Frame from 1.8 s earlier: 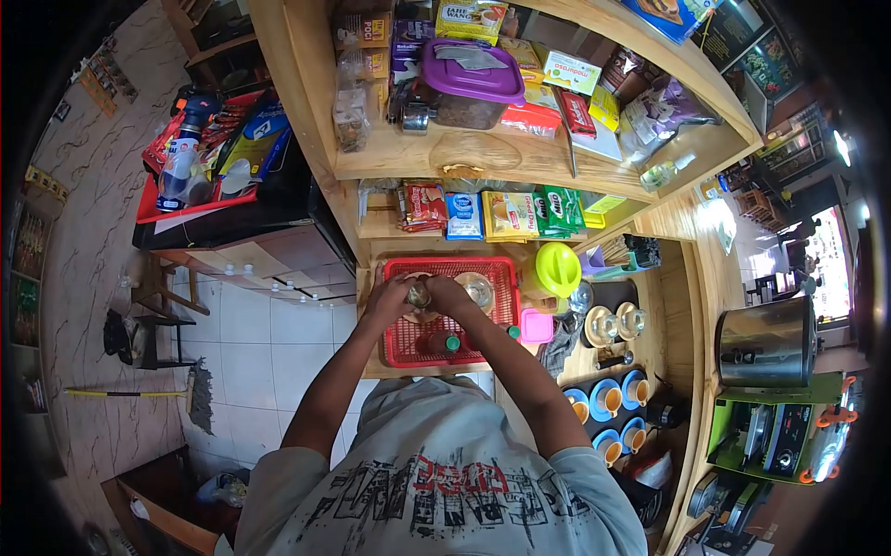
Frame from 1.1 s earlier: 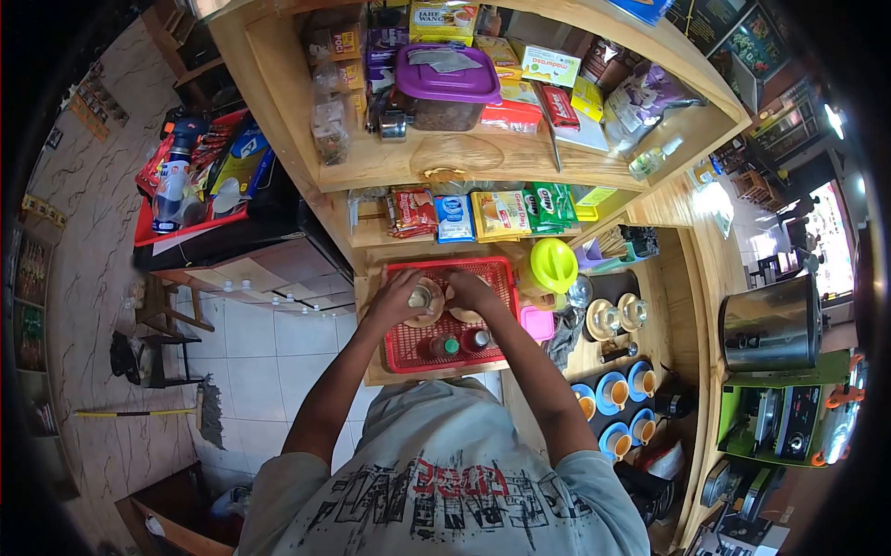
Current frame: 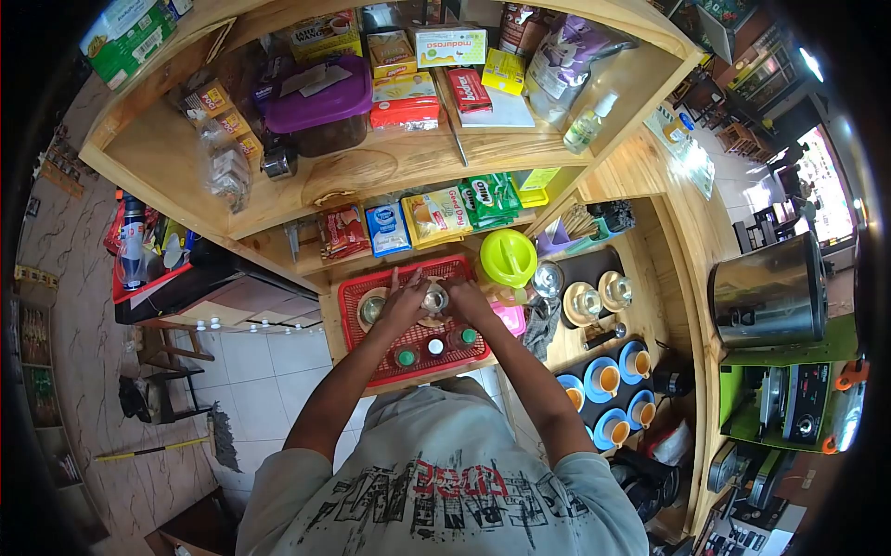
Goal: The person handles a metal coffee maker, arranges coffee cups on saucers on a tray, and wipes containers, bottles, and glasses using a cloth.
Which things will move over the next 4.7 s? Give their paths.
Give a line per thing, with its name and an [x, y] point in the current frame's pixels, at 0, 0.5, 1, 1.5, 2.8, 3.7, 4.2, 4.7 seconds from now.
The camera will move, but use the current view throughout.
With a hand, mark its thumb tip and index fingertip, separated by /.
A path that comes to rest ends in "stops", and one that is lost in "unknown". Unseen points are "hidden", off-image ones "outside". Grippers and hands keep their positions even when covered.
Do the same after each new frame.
left hand: [428, 313]/[429, 283] [430, 313]/[433, 274] [500, 344]/[520, 303] [560, 424]/[582, 400] [560, 407]/[581, 390] [569, 389]/[582, 388] [556, 393]/[574, 384] [556, 395]/[577, 385]
right hand: [440, 316]/[439, 284] [440, 307]/[440, 274] [527, 357]/[542, 321] [588, 441]/[609, 428] [557, 408]/[583, 404] [561, 411]/[574, 410] [565, 411]/[576, 404] [557, 406]/[580, 407]

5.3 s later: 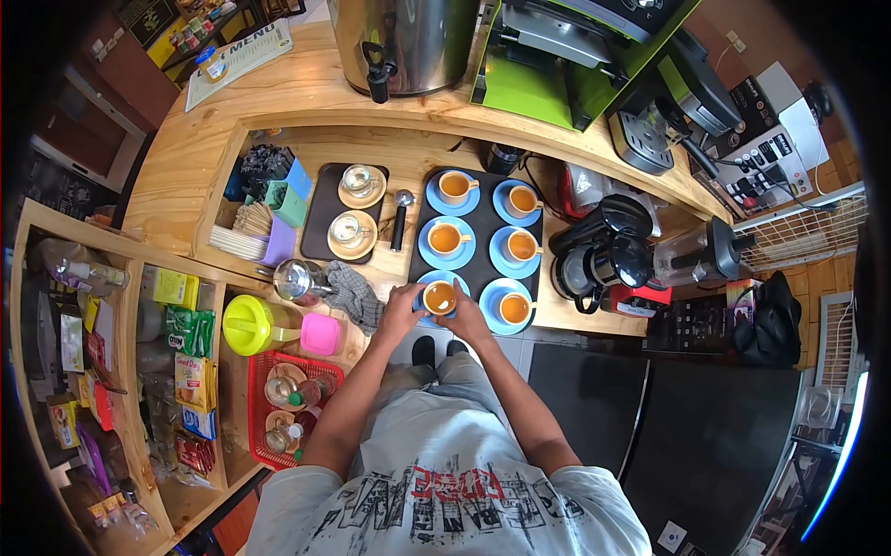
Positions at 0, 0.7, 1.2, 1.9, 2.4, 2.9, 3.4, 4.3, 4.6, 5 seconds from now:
left hand: [426, 313]/[427, 286] [427, 314]/[429, 280] [436, 316]/[435, 278] [441, 317]/[432, 283] [439, 317]/[434, 280] [440, 319]/[432, 282] [437, 321]/[428, 285] [489, 326]/[490, 280] [512, 334]/[517, 291] [507, 325]/[516, 290]
right hand: [432, 321]/[455, 280] [447, 315]/[445, 277] [444, 317]/[450, 276] [448, 312]/[447, 276] [455, 307]/[451, 276] [457, 305]/[450, 278] [461, 302]/[448, 277] [510, 326]/[520, 286] [522, 328]/[530, 299] [519, 328]/[528, 302]

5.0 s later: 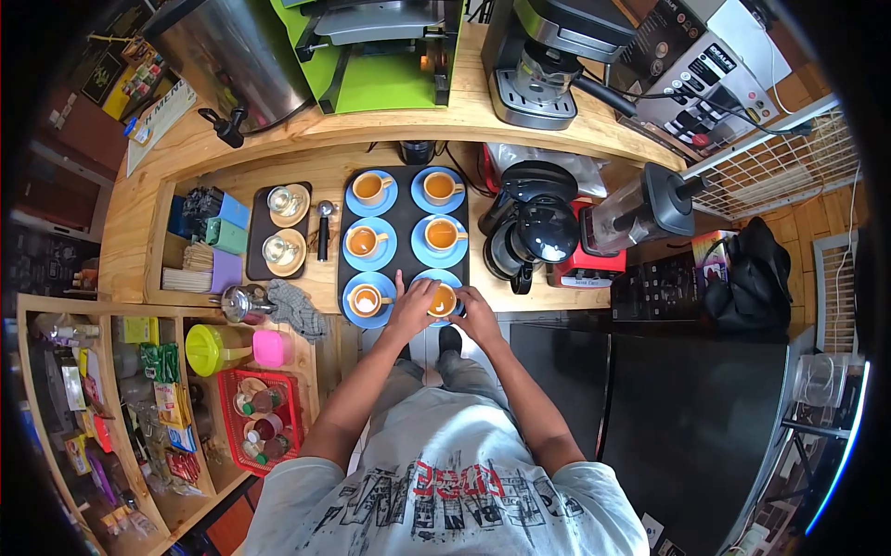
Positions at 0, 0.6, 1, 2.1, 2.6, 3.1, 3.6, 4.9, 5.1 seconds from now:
left hand: [435, 318]/[437, 281] [446, 319]/[434, 267] [443, 281]/[424, 244] [449, 275]/[422, 236] [386, 267]/[349, 241] [360, 267]/[341, 240] [356, 262]/[347, 237] [372, 209]/[356, 192] [373, 211]/[355, 191]
right hand: [446, 319]/[452, 292] [449, 309]/[458, 275] [456, 268]/[466, 243] [460, 256]/[467, 233] [414, 259]/[414, 236] [374, 258]/[383, 231] [371, 255]/[380, 232] [379, 195]/[388, 187] [377, 199]/[385, 188]

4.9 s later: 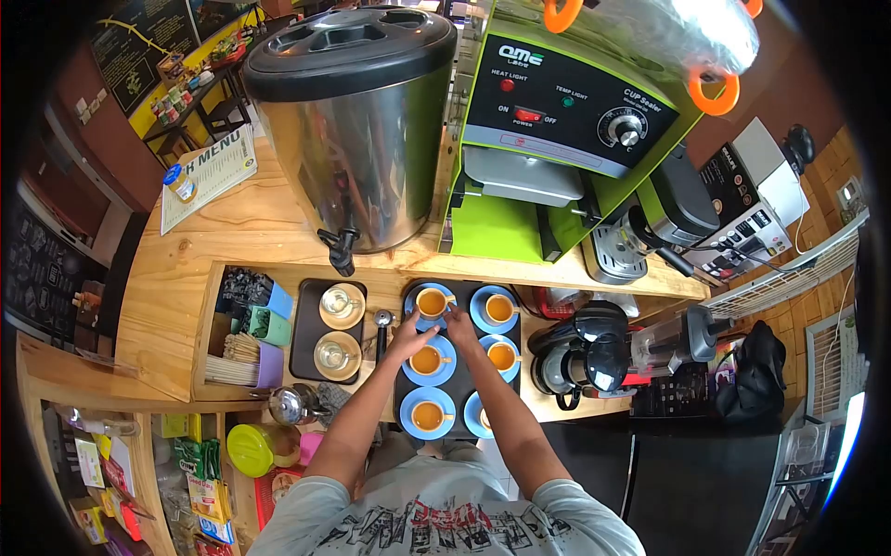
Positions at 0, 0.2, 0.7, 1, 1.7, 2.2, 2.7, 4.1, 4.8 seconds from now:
left hand: [439, 328]/[416, 305] [438, 330]/[416, 303] [435, 331]/[414, 302] [435, 326]/[415, 297] [504, 334]/[490, 314] [503, 330]/[485, 309] [502, 334]/[486, 309] [490, 333]/[481, 308] [491, 371]/[487, 347]
right hand: [442, 313]/[447, 303] [439, 315]/[444, 303] [438, 317]/[444, 304] [442, 319]/[452, 304] [511, 320]/[509, 315] [506, 320]/[502, 311] [502, 322]/[501, 313] [506, 323]/[504, 312] [507, 377]/[509, 351]

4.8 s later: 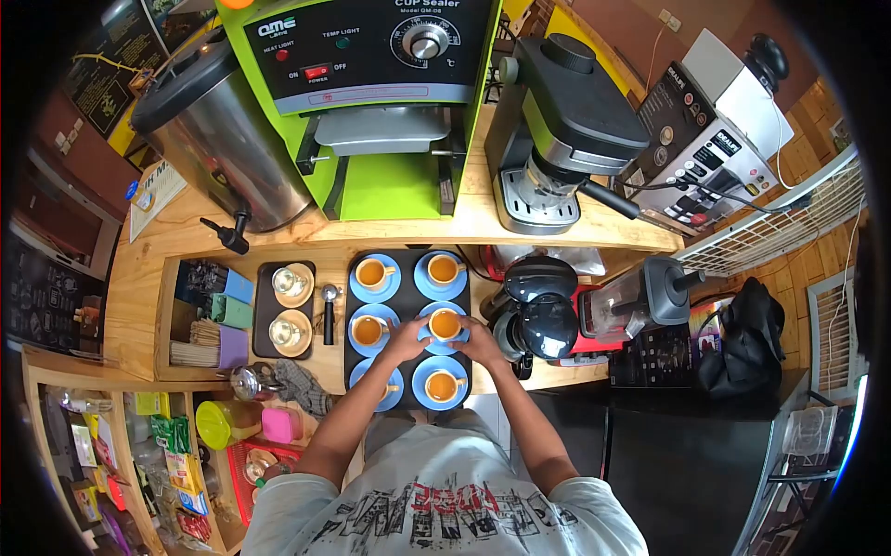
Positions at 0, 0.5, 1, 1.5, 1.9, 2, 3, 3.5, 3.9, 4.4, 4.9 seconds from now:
left hand: [434, 339]/[431, 315] [432, 346]/[430, 314] [392, 318]/[369, 293] [364, 299]/[355, 278] [365, 302]/[357, 279] [364, 303]/[357, 278] [358, 355]/[355, 316] [365, 348]/[358, 317] [367, 345]/[360, 313] [360, 392]/[352, 348] [365, 406]/[364, 370]
right hand: [450, 345]/[452, 317] [448, 346]/[457, 309] [412, 318]/[418, 296] [373, 292]/[387, 279] [374, 292]/[389, 276] [375, 294]/[391, 276] [373, 355]/[380, 315] [369, 349]/[378, 316] [372, 346]/[382, 312] [381, 373]/[393, 340] [380, 410]/[377, 373]

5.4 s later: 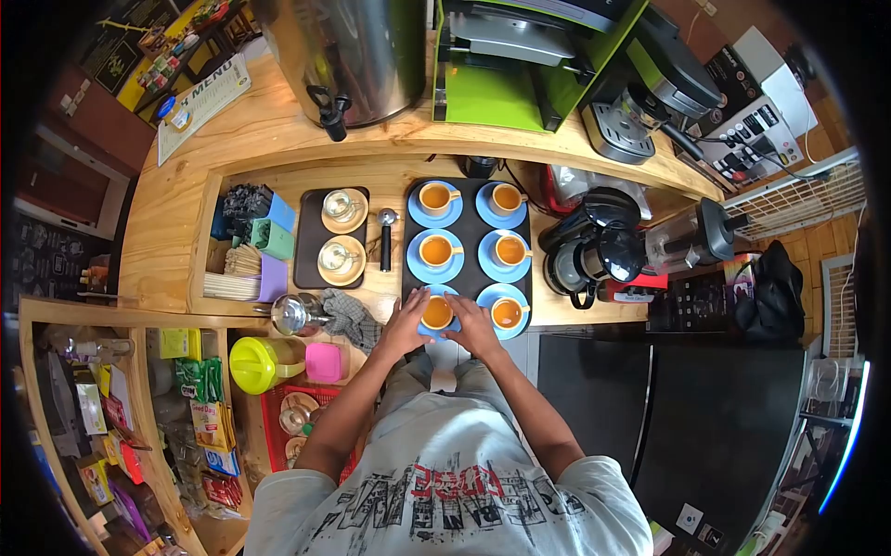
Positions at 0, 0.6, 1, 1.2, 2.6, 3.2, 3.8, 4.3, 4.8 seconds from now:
grey cloth: [351, 318] [351, 318] [351, 318] [351, 318] [370, 322] [351, 333] [252, 343] [257, 333] [262, 334]
left hand: [432, 336]/[429, 292] [500, 330]/[504, 296] [504, 328]/[505, 294] [503, 335]/[495, 294] [359, 334]/[358, 326] [346, 356]/[336, 346] [262, 386]/[244, 380] stops
right hand: [444, 337]/[447, 294] [510, 335]/[520, 301] [512, 332]/[521, 298] [513, 321]/[519, 293] [356, 328]/[366, 320] [335, 346]/[327, 324] [243, 376]/[221, 366] [238, 364]/[223, 354] [244, 356]/[229, 346]

